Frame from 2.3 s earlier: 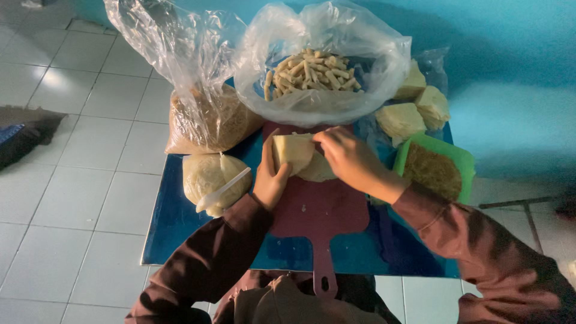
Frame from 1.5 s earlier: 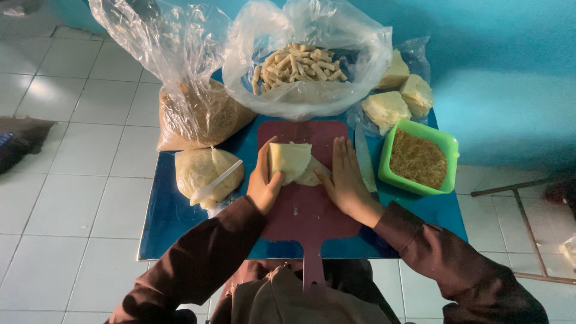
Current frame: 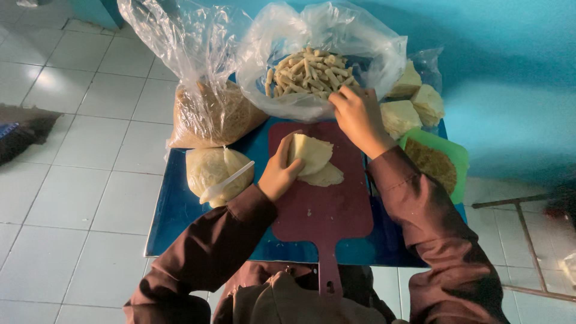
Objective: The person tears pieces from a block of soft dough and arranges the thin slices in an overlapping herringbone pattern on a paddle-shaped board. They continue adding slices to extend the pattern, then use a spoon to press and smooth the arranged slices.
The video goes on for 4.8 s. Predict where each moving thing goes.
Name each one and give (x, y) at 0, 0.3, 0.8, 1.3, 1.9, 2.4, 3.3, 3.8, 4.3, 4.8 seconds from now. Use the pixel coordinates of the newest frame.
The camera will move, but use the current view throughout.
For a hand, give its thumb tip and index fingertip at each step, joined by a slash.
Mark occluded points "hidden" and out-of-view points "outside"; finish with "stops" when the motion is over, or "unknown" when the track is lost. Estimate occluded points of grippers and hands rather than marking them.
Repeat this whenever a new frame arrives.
stack of pale dough sheets: (310, 153) (310, 151) (310, 158) (300, 162) (287, 171) (284, 172) (284, 185) (295, 202) stops
thin square dough sheet: (324, 176) (324, 176) (324, 176) (324, 176) (319, 174) (317, 161) (313, 156) (322, 160) (307, 151) (320, 147)
thin square dough sheet: hidden hidden hidden hidden hidden hidden hidden (329, 152) (356, 141) (346, 141)
left hand: (305, 158)/(300, 126) (304, 158)/(307, 130) (305, 181)/(313, 143) (291, 173)/(295, 143) (277, 187)/(268, 152) (272, 184)/(265, 154) (318, 193)/(311, 190) (309, 162)/(306, 163) (301, 153)/(298, 153) (299, 168)/(304, 156)
right hand: (330, 102)/(324, 96) (326, 136)/(326, 132) (319, 187)/(314, 171) (341, 152)/(332, 148) (318, 163)/(319, 156) (317, 158)/(316, 146) (322, 163)/(322, 159) (343, 144)/(338, 141) (370, 132)/(366, 128) (348, 158)/(338, 151)

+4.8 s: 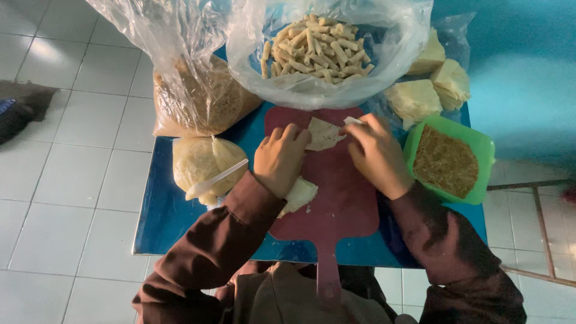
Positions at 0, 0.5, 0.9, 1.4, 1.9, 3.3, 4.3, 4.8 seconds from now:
thin square dough sheet: (354, 122) (347, 143) (324, 135) (324, 143) stops
thin square dough sheet: hidden hidden hidden hidden hidden hidden (300, 163) (317, 148)
left hand: (302, 151)/(308, 139) (304, 147)/(304, 143) (308, 126)/(315, 132) (317, 136)/(318, 143) (313, 159)/(303, 134) (282, 184)/(289, 174) (285, 189)/(267, 143) (298, 179)/(299, 157)
right hand: (355, 141)/(345, 134) (337, 156)/(340, 151) (341, 141)/(322, 127) (337, 147)/(336, 130) (342, 159)/(337, 154) (312, 202)/(303, 192) (307, 161)/(299, 159) (340, 161)/(329, 151)

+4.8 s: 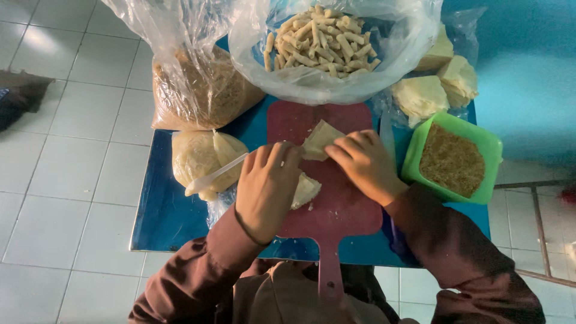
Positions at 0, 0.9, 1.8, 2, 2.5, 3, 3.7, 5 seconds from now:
stack of pale dough sheets: (304, 189) (304, 189) (288, 185) (285, 188) stops
white plastic spoon: (215, 176) (215, 176) (215, 176) (215, 176) (215, 176) (171, 211) (212, 155) (211, 160)
thin square dough sheet: (319, 144) (324, 151) stops
left hand: (299, 175)/(300, 154) (301, 166)/(303, 161) (282, 209)/(297, 186) (267, 212)/(276, 192) (253, 228)/(255, 212) (193, 238)/(196, 227) (226, 187)/(230, 172) (270, 197)/(273, 180)
right hand: (341, 158)/(330, 148) (337, 173)/(326, 160) (307, 207)/(302, 191) (300, 203)/(294, 194) (299, 208)/(299, 190) (302, 208)/(300, 190) (302, 206)/(297, 190) (298, 215)/(286, 183)

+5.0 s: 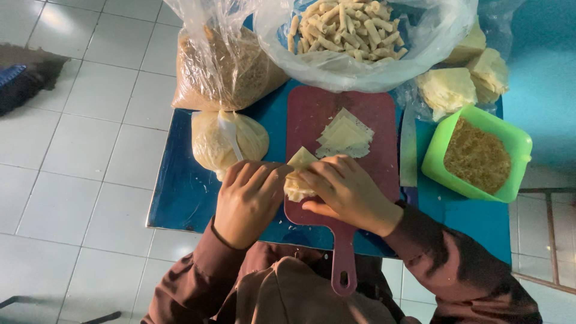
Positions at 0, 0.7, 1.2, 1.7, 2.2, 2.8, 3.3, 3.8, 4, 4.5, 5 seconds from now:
stack of pale dough sheets: (301, 176) (305, 174) (308, 171) (309, 155) (283, 134) (282, 137) (335, 161) (331, 160) (332, 162) stops
thick stack of pale dough sheets: hidden hidden hidden (299, 186) (292, 175) (440, 89) (469, 73) stops
left hand: (283, 185)/(287, 168) (296, 185)/(301, 163) (298, 165)/(294, 155) (293, 166)/(288, 153) (273, 149)/(263, 132) (269, 149)/(272, 130) (307, 180)/(321, 167) (312, 171)/(330, 150) (318, 177)/(332, 148) (331, 191)/(334, 155) (333, 188)/(333, 154)
right hand: (308, 206)/(300, 172) (320, 180)/(315, 162) (324, 193)/(315, 183) (306, 206)/(303, 167) (309, 177)/(292, 157) (447, 97)/(452, 71) (458, 81)/(458, 62) (340, 179)/(335, 163) (338, 191)/(340, 166) (344, 186)/(341, 176) (350, 189)/(348, 183)

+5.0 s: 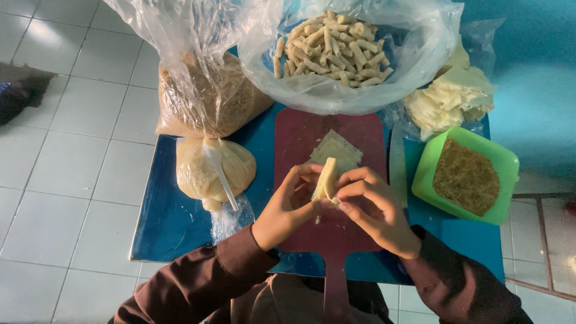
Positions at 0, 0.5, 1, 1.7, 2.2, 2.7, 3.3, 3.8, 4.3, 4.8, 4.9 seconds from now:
stack of pale dough sheets: (325, 181) (329, 182) (328, 185) (293, 225) (300, 213) hidden hidden (300, 196) (339, 165) stops
thin square dough sheet: hidden hidden (336, 200) (356, 178) (335, 177) (330, 170) (330, 170) (330, 171) hidden hidden hidden
left hand: (325, 204)/(324, 169) (325, 203)/(330, 172) (324, 204)/(327, 175) (304, 183)/(332, 191) (318, 182)/(324, 161) (313, 176)/(317, 149) (312, 176)/(314, 149) (312, 172)/(300, 147) (322, 173)/(329, 156) (323, 180)/(332, 156) (324, 180)/(332, 156)
right hand: (343, 205)/(340, 199) (337, 203)/(336, 196) (347, 195)/(345, 191) (368, 179)/(367, 171) (344, 182)/(347, 168) (337, 176)/(342, 160) (336, 177)/(340, 163) (341, 175)/(343, 161) (345, 187)/(340, 178) (349, 187)/(352, 174) (348, 185)/(351, 176)

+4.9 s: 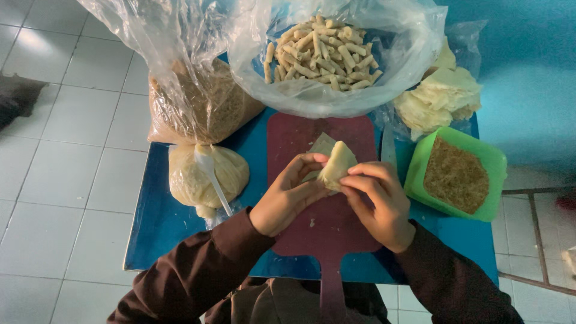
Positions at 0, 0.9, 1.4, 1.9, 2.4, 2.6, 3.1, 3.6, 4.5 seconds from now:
stack of pale dough sheets: (337, 167) (330, 179) (310, 193) (287, 227) hidden hidden hidden hidden (336, 170)
thin square dough sheet: hidden (344, 178) (374, 159) (329, 186) (325, 179) (325, 177) (325, 176) (325, 175) hidden
left hand: (319, 182)/(326, 158) (325, 188)/(324, 162) (293, 165)/(314, 172) (322, 191)/(325, 173) (313, 187)/(318, 162) (314, 185)/(309, 150) (313, 182)/(307, 148) (316, 179)/(304, 151) (323, 182)/(334, 169)
right hand: (342, 187)/(345, 177) (356, 177)/(352, 172) (400, 151)/(393, 145) (344, 187)/(340, 170) (338, 185)/(340, 170) (338, 184)/(341, 169) (338, 183)/(339, 170) (337, 182)/(338, 168) (349, 186)/(347, 176)

